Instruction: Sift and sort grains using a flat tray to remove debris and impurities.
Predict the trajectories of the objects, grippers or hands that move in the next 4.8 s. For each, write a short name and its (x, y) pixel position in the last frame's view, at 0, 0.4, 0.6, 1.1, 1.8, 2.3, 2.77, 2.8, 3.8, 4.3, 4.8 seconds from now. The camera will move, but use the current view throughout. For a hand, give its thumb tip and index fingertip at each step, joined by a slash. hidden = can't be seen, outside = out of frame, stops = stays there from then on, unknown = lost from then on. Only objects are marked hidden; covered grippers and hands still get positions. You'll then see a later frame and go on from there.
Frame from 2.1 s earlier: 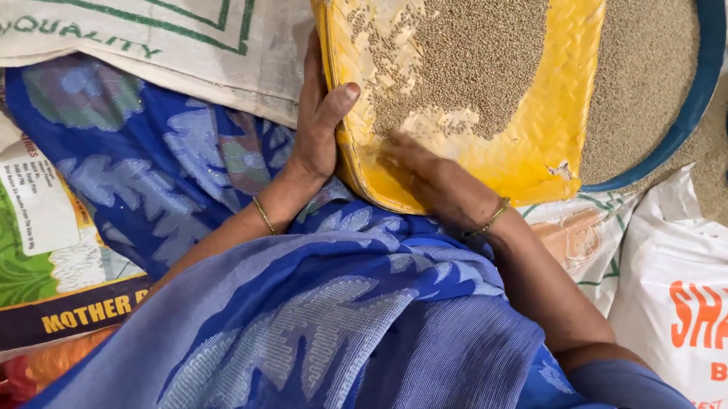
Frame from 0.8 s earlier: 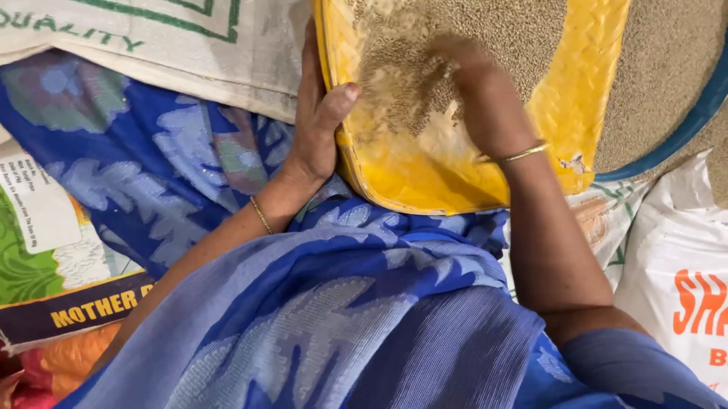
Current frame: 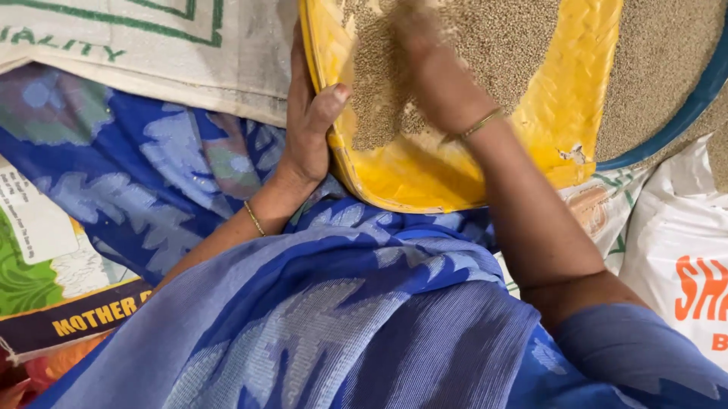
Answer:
yellow woven winnowing tray: (460, 80) (460, 78) (460, 75) (458, 73) (460, 70) (462, 70) (459, 63) (459, 64) (460, 67) stops
left hand: (341, 96)/(312, 21) (339, 91)/(316, 21) (337, 88)/(315, 19) (341, 90)/(314, 16) (341, 95)/(313, 20) (342, 95)/(312, 15) (342, 92)/(315, 20) (342, 93)/(316, 19) (337, 96)/(321, 32) stops
right hand: (418, 75)/(394, 53) (459, 157)/(446, 139) (425, 162)/(415, 130) (462, 104)/(457, 64) (468, 50)/(434, 9) (410, 144)/(389, 102) (404, 134)/(379, 95) (422, 113)/(405, 65) (372, 135)/(343, 77) (494, 78)/(531, 25) (393, 157)/(383, 104)

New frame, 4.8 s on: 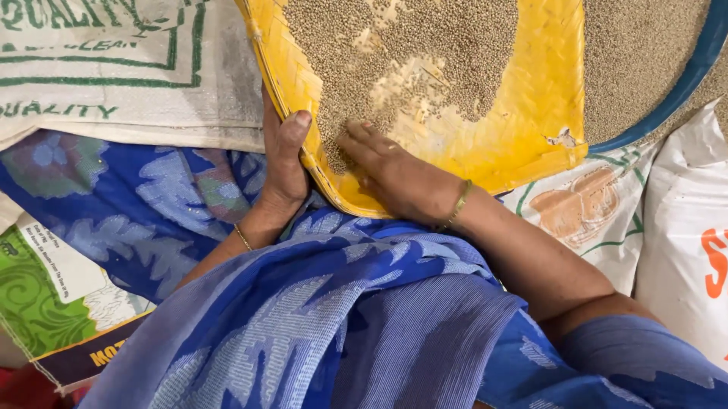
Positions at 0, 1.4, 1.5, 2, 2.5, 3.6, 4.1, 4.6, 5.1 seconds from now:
left hand: (303, 117)/(290, 63) (302, 119)/(291, 68) (304, 120)/(294, 68) (303, 118)/(292, 69) (302, 117)/(291, 66) (306, 120)/(283, 56) (305, 120)/(283, 56) (304, 119)/(279, 56) (304, 120)/(278, 53)
right hand: (377, 165)/(359, 116) (403, 180)/(382, 146) (445, 147)/(434, 114) (381, 179)/(357, 141) (411, 115)/(400, 65) (413, 43)/(405, 12) (462, 101)/(442, 59) (420, 110)/(371, 91) (355, 158)/(316, 127)

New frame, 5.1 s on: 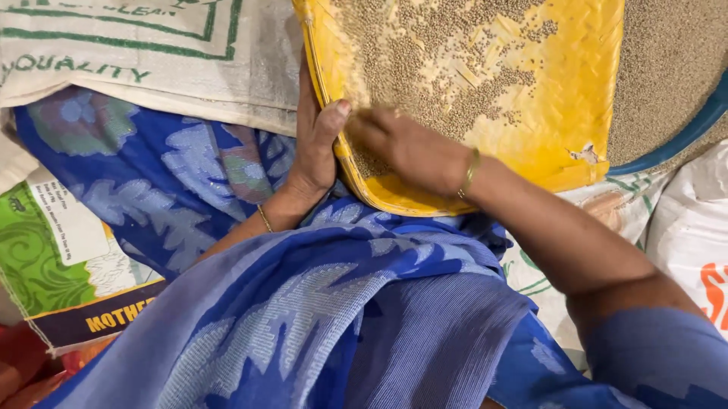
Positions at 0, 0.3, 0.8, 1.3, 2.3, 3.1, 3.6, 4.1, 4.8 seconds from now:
yellow woven winnowing tray: (461, 80) (463, 83) (458, 76) (457, 60) (447, 72) (449, 69) (436, 62) (440, 59) (440, 65)
left hand: (345, 109)/(323, 40) (348, 113)/(322, 40) (349, 110)/(327, 41) (352, 112)/(332, 41) (346, 114)/(330, 51) (347, 110)/(334, 44) (328, 107)/(325, 40) stops
right hand: (383, 153)/(349, 118) (486, 158)/(447, 145) (451, 148)/(448, 103) (436, 102)/(434, 53) (530, 21)/outside (468, 156)/(475, 115) (503, 103)/(515, 53) (494, 67)/(509, 10) (439, 113)/(415, 75)

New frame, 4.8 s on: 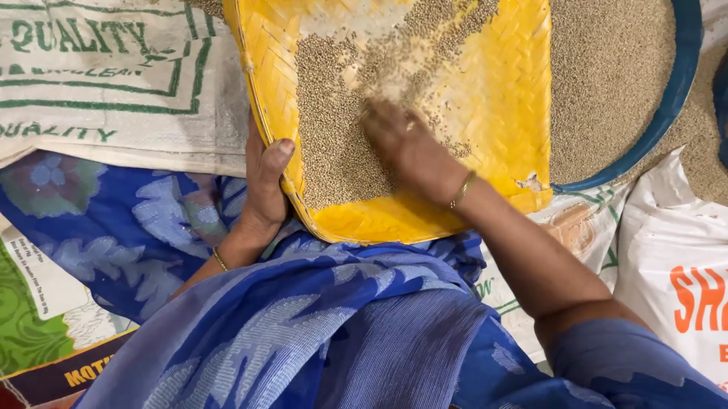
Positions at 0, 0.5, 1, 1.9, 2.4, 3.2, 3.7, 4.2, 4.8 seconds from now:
yellow woven winnowing tray: (395, 97) (393, 94) (389, 92) (62, 30) outside outside outside stops
round blue sieve: (609, 74) (609, 74) (609, 74) (609, 74) (609, 74) (609, 74) (606, 84) (579, 83) (473, 59)
left hand: (285, 144)/(284, 87) (287, 145)/(279, 86) (285, 144)/(282, 90) outside unknown
right hand: (403, 138)/(376, 105) (426, 70)/(409, 4) (484, 9)/outside (495, 101)/(504, 67) (511, 130)/(523, 106) (554, 187)/(553, 197) (545, 197)/(543, 197) (576, 196)/(581, 184) (635, 125)/(643, 113)

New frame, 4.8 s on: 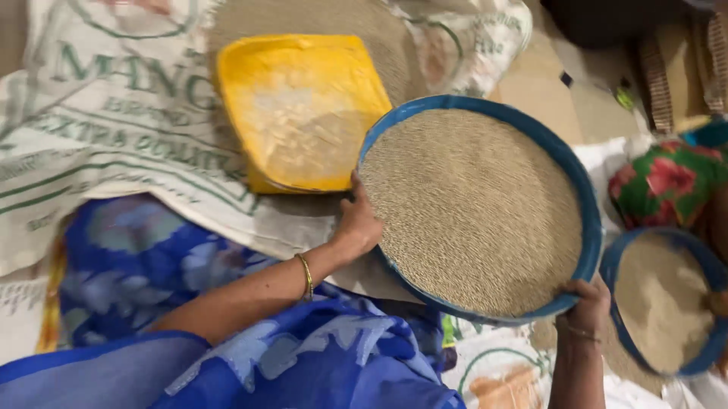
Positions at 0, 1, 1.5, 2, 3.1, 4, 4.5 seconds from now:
yellow woven winnowing tray: (305, 114) (305, 114) (305, 114) (305, 114) (359, 154) (343, 185) (328, 184)
round blue sieve: (478, 209) (466, 127) (446, 118) (543, 204) (576, 279) stops
left hand: (375, 224)/(348, 173) (374, 206)/(382, 205) (404, 222)/(419, 228) (367, 220)/(355, 188) (291, 169)/(296, 169) (247, 195)/(256, 172) (225, 200)/(235, 179)
right hand: (572, 284)/(575, 277) (527, 51)/(530, 8) unknown

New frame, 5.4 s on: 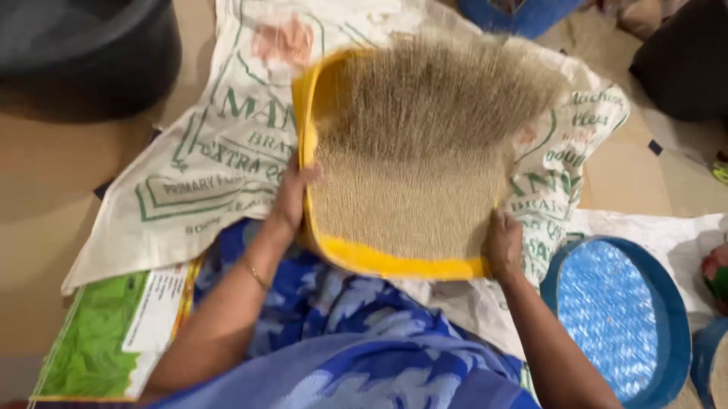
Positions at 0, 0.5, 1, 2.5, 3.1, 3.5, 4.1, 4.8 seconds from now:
yellow woven winnowing tray: (400, 168) (349, 205) (347, 209) (344, 200) (340, 210) (344, 212) (397, 166) (341, 147)
left hand: (322, 167)/(320, 136) (256, 201)/(269, 195) (269, 211)/(276, 199) (245, 202)/(255, 197) (255, 216)/(270, 208) (252, 212)/(262, 201) (307, 178)/(311, 156) (238, 220)/(245, 180)
right hand: (499, 207)/(491, 223) (462, 236)/(455, 243) (477, 224)/(470, 234) (458, 227)/(450, 240) (479, 224)/(471, 235) (462, 219)/(458, 231) (499, 201)/(492, 214) (486, 197)/(473, 205)

